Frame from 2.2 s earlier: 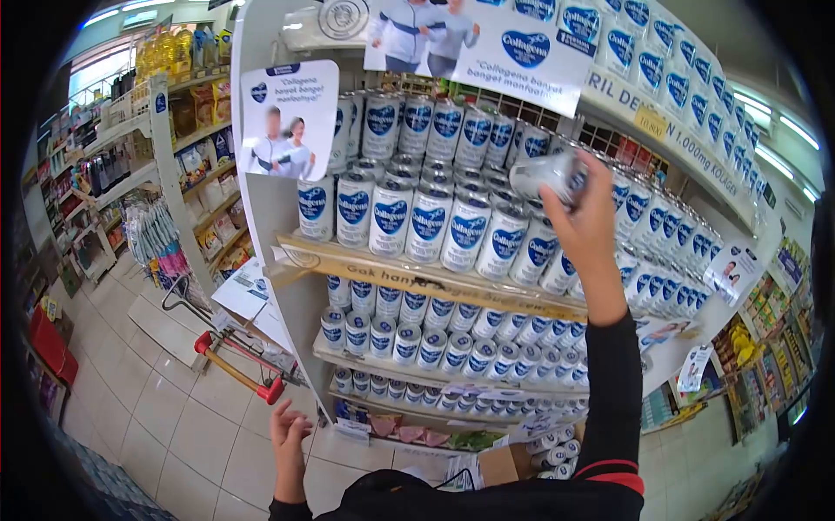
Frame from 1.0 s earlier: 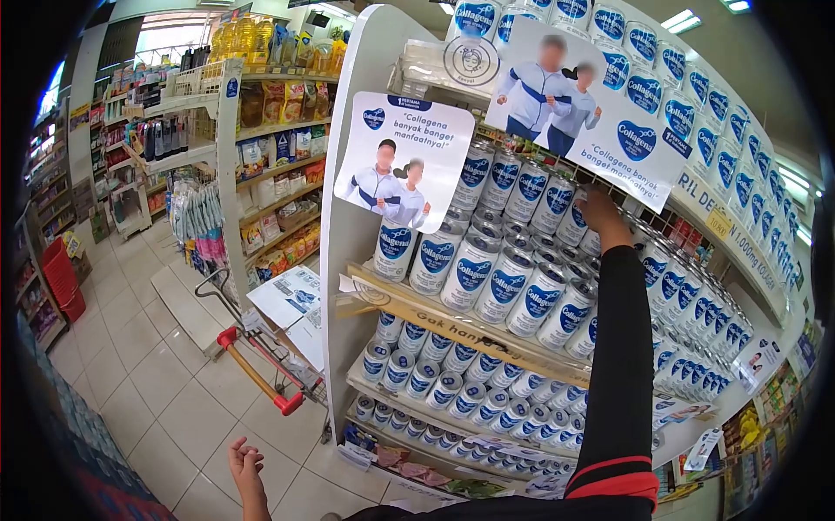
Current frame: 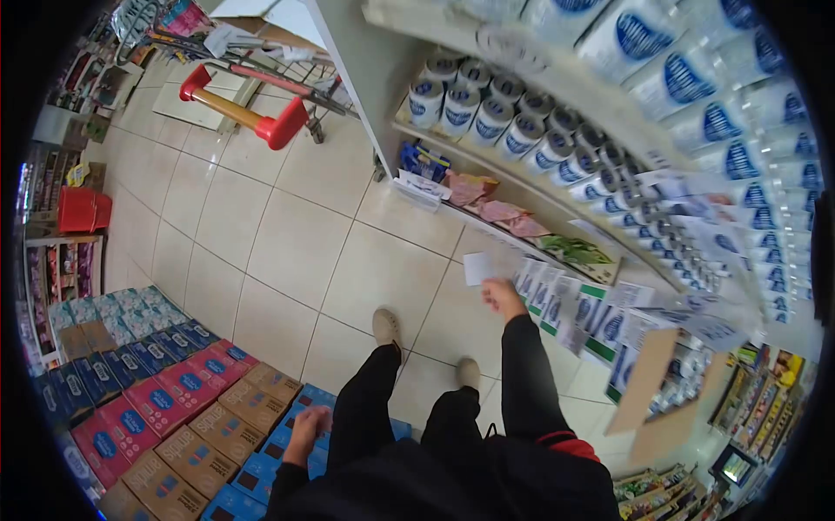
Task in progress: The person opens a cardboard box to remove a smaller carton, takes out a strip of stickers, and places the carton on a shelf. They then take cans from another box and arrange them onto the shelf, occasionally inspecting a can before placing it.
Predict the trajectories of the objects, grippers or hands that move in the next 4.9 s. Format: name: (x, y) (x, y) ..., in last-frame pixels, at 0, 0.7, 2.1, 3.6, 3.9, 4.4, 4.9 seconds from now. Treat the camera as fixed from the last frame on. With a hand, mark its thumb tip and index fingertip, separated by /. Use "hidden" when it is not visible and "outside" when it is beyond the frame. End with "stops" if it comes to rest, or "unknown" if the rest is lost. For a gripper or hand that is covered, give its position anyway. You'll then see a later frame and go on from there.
small white promotional card: (479, 268) (477, 266) (421, 506) (769, 243) (764, 267) (773, 208) (804, 162)
left hand: (321, 412)/(329, 416) (334, 373)/(343, 390) (366, 420)/(373, 385) (673, 205)/(699, 141) (711, 213)/(683, 174) (704, 191)/(707, 180) (705, 191)/(720, 179)
right hand: (481, 283)/(481, 283) (480, 281)/(477, 287) (371, 457)/(375, 462) (754, 181)/(743, 162) (725, 184)/(714, 176) (736, 174)/(724, 176) (778, 147)/(758, 123)

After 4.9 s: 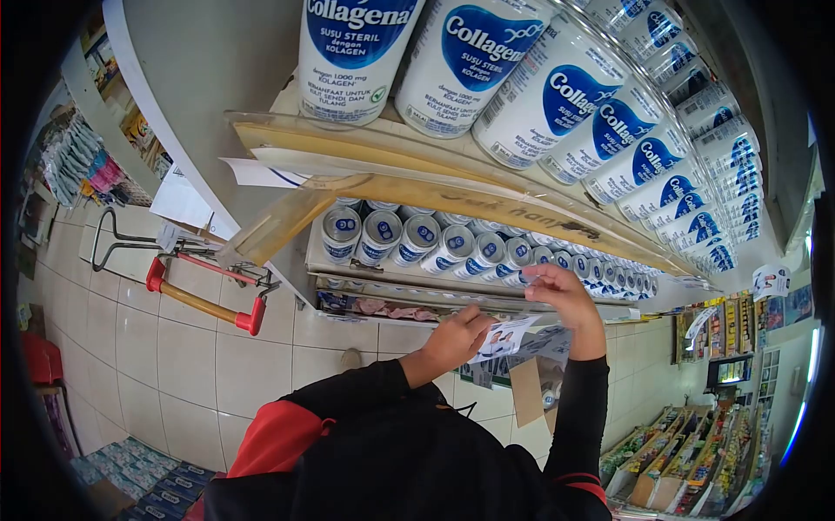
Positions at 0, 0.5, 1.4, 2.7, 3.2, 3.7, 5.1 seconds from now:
small white promotional card: (502, 339) (491, 327) (485, 317) (482, 316) (484, 317) (488, 328) (481, 333)
left hand: (486, 329)/(493, 322) (476, 317)/(481, 310) (468, 312)/(469, 303) (454, 320)/(457, 306) (455, 322)/(459, 308) (463, 322)/(462, 313) (460, 319)/(462, 314)
right hand: (529, 291)/(524, 272) (523, 304)/(518, 286) (512, 299)/(511, 284) (516, 314)/(514, 292) (517, 314)/(516, 299) (521, 299)/(517, 290) (494, 286)/(503, 284)

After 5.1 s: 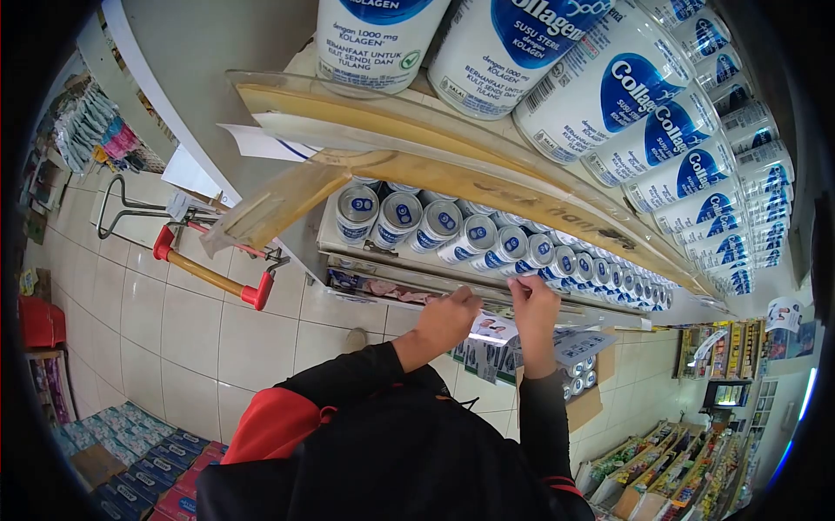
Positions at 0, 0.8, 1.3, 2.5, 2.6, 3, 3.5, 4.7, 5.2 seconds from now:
small white promotional card: (492, 328) (471, 323) (458, 314) (451, 296) stops
white and blue Collagena can: hidden hidden hidden hidden hidden (558, 400) (556, 394) (554, 419) (519, 386)
left hand: (473, 313)/(475, 309) (446, 310)/(451, 303) (433, 306)/(435, 301) (338, 331)/(334, 321) (322, 347)/(321, 343) (319, 378)/(320, 374) (322, 386)/(322, 381) (549, 410)/(553, 390) (474, 404)/(500, 345)
right hand: (512, 282)/(522, 281) (500, 282)/(505, 271) (490, 291)/(491, 285) (633, 387)/(640, 382) (611, 398)/(618, 393) (552, 409)/(556, 394) (547, 397)/(558, 394) (578, 432)/(601, 409) (534, 431)/(578, 363)

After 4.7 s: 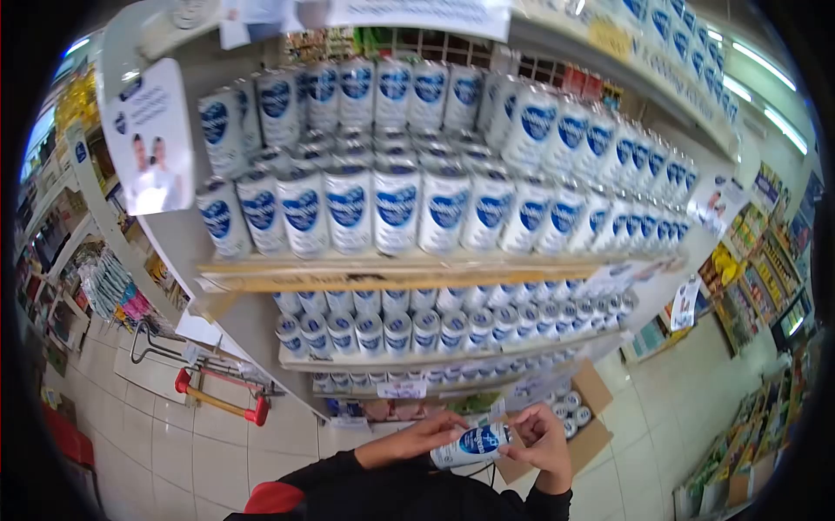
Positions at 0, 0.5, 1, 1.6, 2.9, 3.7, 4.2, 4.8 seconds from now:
white and blue Collagena can: (470, 445) (342, 376) (338, 109) (331, 103) (317, 109) (320, 106) stops
left hand: (458, 437)/(469, 423) (327, 407)/(311, 354) (238, 329)/(214, 306) (246, 332)/(232, 317) (246, 332)/(239, 317) (245, 332)/(240, 319) (246, 332)/(232, 314) (246, 332)/(233, 315)
right hand: (500, 451)/(518, 423) (327, 397)/(325, 343) (338, 121)/(312, 82) (320, 100)/(311, 69) (300, 111)/(307, 65) (309, 117)/(311, 64) (314, 119)/(331, 58) (315, 131)/(353, 67)

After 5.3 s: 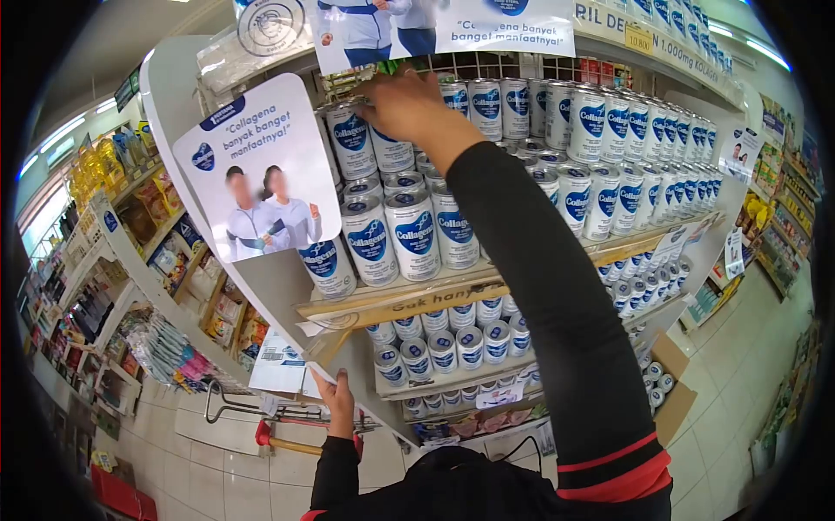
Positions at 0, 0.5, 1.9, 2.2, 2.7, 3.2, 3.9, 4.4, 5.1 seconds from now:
white and blue Collagena can: hidden hidden hidden (691, 316) (479, 121) (430, 123) stops
left hand: (342, 373)/(319, 356) (342, 373)/(324, 357) (340, 379)/(330, 367) (344, 378)/(336, 367) (347, 378)/(331, 366) (347, 378)/(327, 363) (348, 379)/(326, 363) (348, 379)/(327, 364) (342, 373)/(336, 366)
right hand: (361, 110)/(360, 87) (347, 115)/(351, 100) (636, 389)/(652, 379) (696, 312)/(711, 302) (483, 115)/(496, 77) (401, 104)/(429, 82) (410, 111)/(428, 92) (423, 121)/(427, 83) (694, 359)/(700, 349)

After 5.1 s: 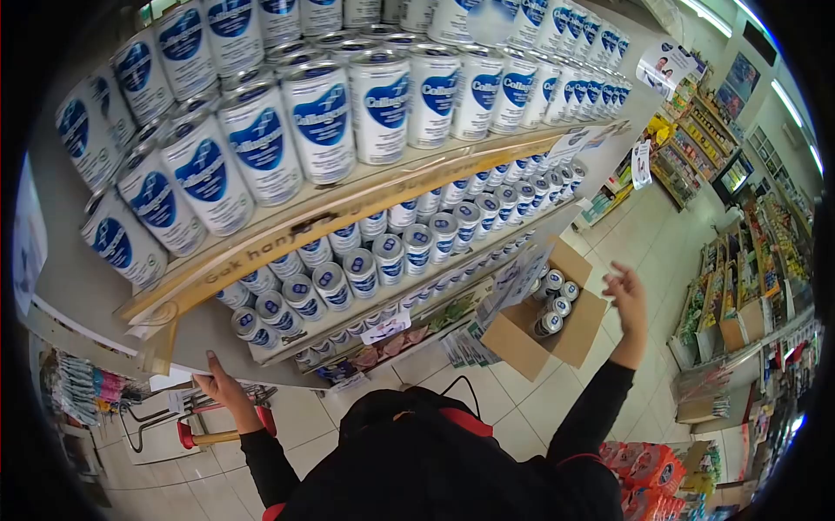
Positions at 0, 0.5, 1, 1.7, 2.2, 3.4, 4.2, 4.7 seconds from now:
white and blue Collagena can: hidden hidden hidden (532, 299) (623, 155) (282, 6) (281, 9) outside
right hand: (607, 277)/(612, 264) (524, 290)/(537, 271) (523, 296)/(540, 290) (524, 303)/(530, 289) (656, 164)/(654, 133) outside (279, 5)/outside (634, 117)/(629, 76)

